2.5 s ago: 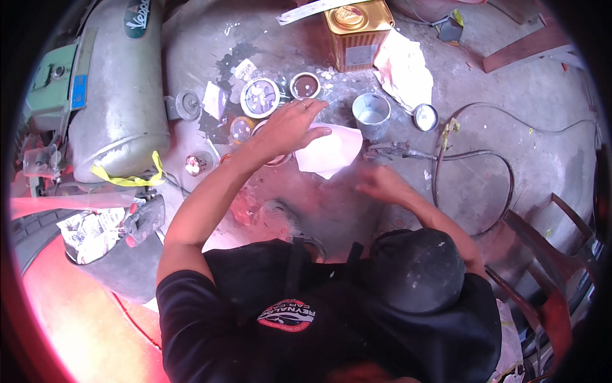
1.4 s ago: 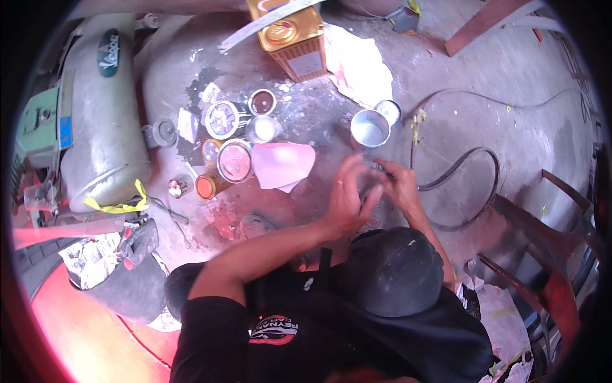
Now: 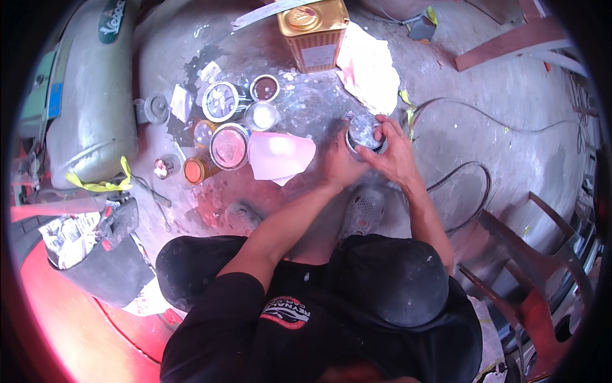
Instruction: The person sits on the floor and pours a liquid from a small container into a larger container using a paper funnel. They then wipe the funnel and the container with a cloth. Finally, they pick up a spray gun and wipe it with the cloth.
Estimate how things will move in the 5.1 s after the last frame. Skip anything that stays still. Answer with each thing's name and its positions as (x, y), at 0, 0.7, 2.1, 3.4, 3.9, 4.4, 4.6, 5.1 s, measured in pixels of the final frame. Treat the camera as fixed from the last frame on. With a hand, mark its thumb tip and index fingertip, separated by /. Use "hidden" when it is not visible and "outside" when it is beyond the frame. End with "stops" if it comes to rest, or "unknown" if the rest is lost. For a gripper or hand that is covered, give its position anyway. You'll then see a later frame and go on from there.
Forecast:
metal spray gun with cup: (363, 153) (360, 147) (359, 158) (354, 157) (354, 157) (351, 155) (357, 158) (394, 148)
round metal cup lid: (365, 131) (354, 129) (362, 137) (362, 137) (362, 137) (362, 138) (371, 142) (355, 32)
crumpled yellow tape scrap: (408, 107) (408, 107) (404, 118) (462, 158) (439, 129) (453, 148) stops
black air hose: (478, 165) (478, 165) (478, 165) (478, 165) (478, 165) (494, 179) (489, 188) (444, 231)
left hand: (375, 159)/(350, 126) (377, 157)/(350, 125) (375, 160)/(341, 125) (379, 167)/(326, 124) (363, 171)/(324, 138) (366, 159)/(344, 134) (371, 160)/(353, 131) (379, 142)/(335, 66)
right hand: (363, 148)/(382, 135) (352, 150)/(349, 123) (408, 132)/(411, 128) (460, 155)/(469, 150) (431, 133)/(435, 125) (433, 201)/(438, 198) (542, 176)/(550, 174) (556, 235)/(557, 228)

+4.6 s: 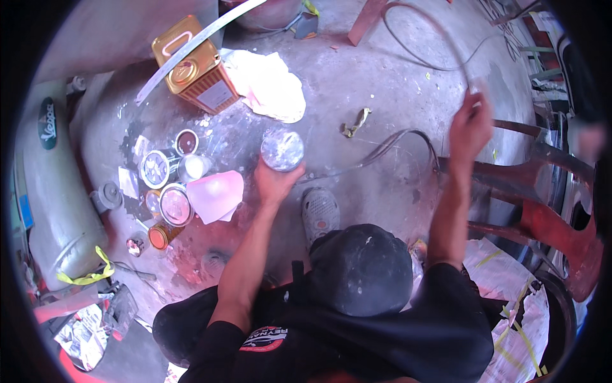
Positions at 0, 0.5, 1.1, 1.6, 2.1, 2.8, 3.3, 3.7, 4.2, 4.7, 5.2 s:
metal spray gun with cup: (284, 169) (208, 151) (289, 122) (331, 154) (330, 162) (341, 143) (356, 81) (282, 91) stops
round metal cup lid: (282, 148) (112, 125) (288, 51) (356, 138) (363, 187) (381, 127) (386, 50) (286, 58) stops
black air hose: (421, 134) (410, 196) (487, 178) (461, 163) (461, 153) (448, 148) (447, 136) (417, 110) (389, 143) stops
small white cloth: (286, 101) (286, 101) (286, 101) (286, 101) (286, 101) (286, 101) (284, 105) (325, 173) (270, 112) (289, 107) (364, 84)
long flat mixing stick: (193, 43) (193, 43) (193, 43) (193, 43) (193, 43) (193, 43) (193, 43) (193, 43) (193, 43) (202, 44) (144, 165)
left hand: (302, 164)/(276, 146) (239, 148)/(188, 109) (329, 142)/(309, 69) (337, 172)/(340, 91) (308, 165)/(314, 160) (324, 145)/(322, 144) (274, 117)/(275, 107) (319, 161)/(309, 165) (259, 86)/(259, 90) (186, 64)/(179, 50) (130, 203)/(131, 190)
right hand: (468, 93)/(475, 87) (521, 141)/(519, 135) (392, 206)/(405, 154) (325, 187)/(320, 160) (336, 192)/(335, 171) (342, 186)/(343, 164) (353, 102)/(356, 112) (288, 106)/(297, 111) (308, 103)/(304, 82) (302, 102)/(296, 85) (388, 83)/(388, 70)

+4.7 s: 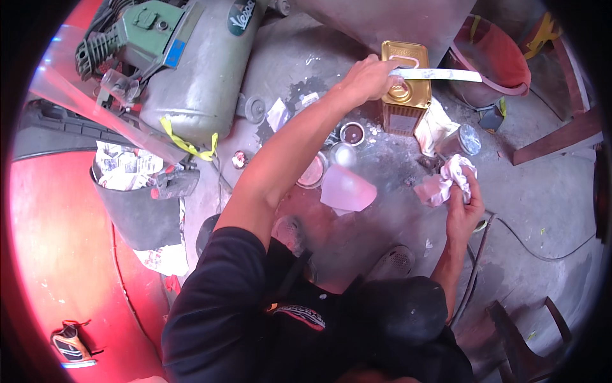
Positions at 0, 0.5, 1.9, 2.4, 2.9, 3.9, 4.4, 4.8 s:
small white cloth: (447, 181) (498, 203) (447, 149) (424, 124) (423, 163) (406, 215) (409, 209) (420, 163)
long flat mixing stick: (416, 74) (306, 118) (305, 162) (303, 176) stops
gold rectangular thinner can: (405, 89) (405, 89) (405, 89) (403, 77) (422, 116) (427, 145) (429, 143) (425, 108)
left hand: (399, 81)/(398, 65) (272, 133)/(280, 125) (307, 155)/(294, 145) (397, 55)/(398, 53) (412, 76)/(412, 73) (432, 189)/(440, 173) (435, 189)/(443, 172) (418, 73)/(414, 66)
right hand: (456, 185)/(462, 169) (515, 217)/(522, 207) (461, 152)/(466, 142) (416, 131)/(433, 115) (418, 170)/(425, 153) (401, 216)/(411, 197) (404, 208)/(412, 192) (420, 155)/(419, 154)

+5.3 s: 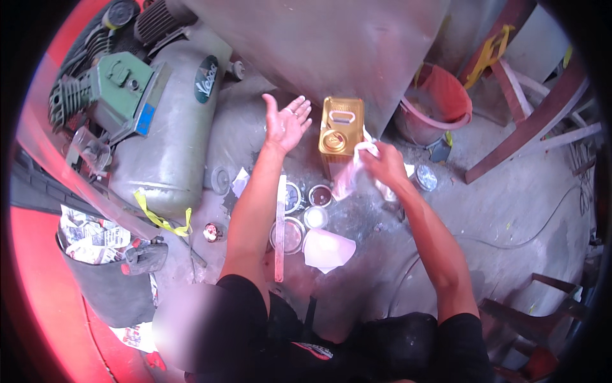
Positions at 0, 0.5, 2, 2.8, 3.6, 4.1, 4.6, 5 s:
small white cloth: (356, 166) (340, 26) (268, 94) (323, 26) (348, 101) (408, 86) (295, 95) (338, 97)
left hand: (264, 96)/(304, 100) (282, 25)/(378, 17) (247, 64)/(303, 53) (196, 61)/(298, 4) (318, 39)/(375, 45) (413, 78)/(390, 32) (259, 45)/(285, 43) (291, 39)/(331, 28)
right hand: (362, 153)/(366, 154) (347, 32)/(353, 3) (261, 122)/(269, 76) (296, 74)/(337, 15) (358, 54)/(366, 41) (444, 41)/(391, 35) (466, 47)/(321, 47) (371, 52)/(409, 26)

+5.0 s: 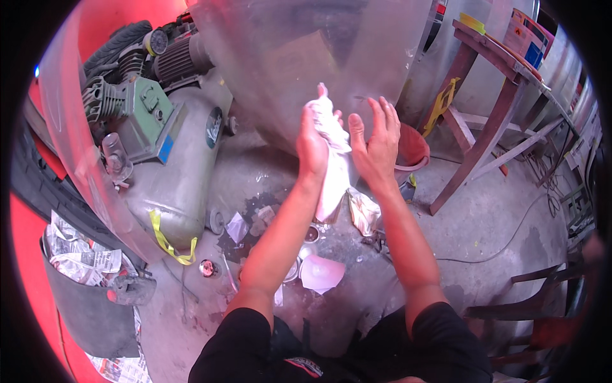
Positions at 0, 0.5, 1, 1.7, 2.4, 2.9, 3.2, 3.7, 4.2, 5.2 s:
metal spray gun with cup: (377, 244) (377, 244) (377, 244) (377, 244) (377, 244) (377, 244) (377, 244) (377, 244) (377, 244) (385, 230)
black air hose: (469, 261) (469, 261) (469, 261) (469, 261) (469, 261) (469, 261) (469, 261) (469, 261) (469, 261) (398, 283)
small white cloth: (330, 148) (336, 119) (363, 145) (384, 143) (357, 141) (381, 117) (350, 122) (386, 135) (330, 169) (340, 172)
left hand: (303, 108)/(326, 101) (332, 114)/(326, 100) (360, 129)/(362, 118) (350, 127)/(390, 142) (350, 131)/(344, 152) (319, 113)/(326, 123) (343, 132)/(357, 124) (361, 130)/(356, 92) (327, 115)/(320, 106) (370, 174)/(362, 162)
right hand: (353, 118)/(375, 100) (366, 120)/(385, 99) (390, 106)/(355, 108) (402, 105)/(384, 111) (348, 129)/(353, 140) (390, 104)/(397, 80) (346, 123)/(352, 108) (399, 101)/(394, 105) (333, 192)/(334, 178) (384, 245)/(395, 240)

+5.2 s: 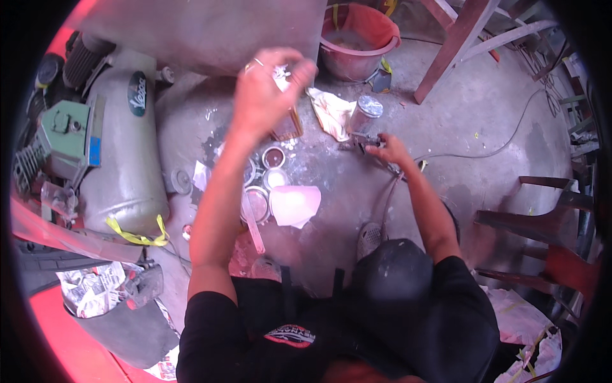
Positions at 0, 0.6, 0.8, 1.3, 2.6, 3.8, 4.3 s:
metal spray gun with cup: (362, 131) (364, 142) (380, 161) (402, 163) (485, 141) stops
round metal cup lid: (370, 106) (360, 117) (388, 136) (412, 134) (523, 142) stops
black air hose: (392, 191) (460, 228) (456, 235) (449, 254) (422, 216) stops
left hand: (308, 69)/(294, 57) (375, 146)/(363, 130) (397, 162)/(381, 133) (415, 168)/(387, 114) (427, 176)/(433, 180) stops
right hand: (367, 148)/(380, 139) (355, 180)/(360, 167) (366, 189)/(367, 171) (381, 191)/(380, 184) (466, 143)/(451, 147) (473, 140)/(456, 146) (469, 140)/(454, 144)

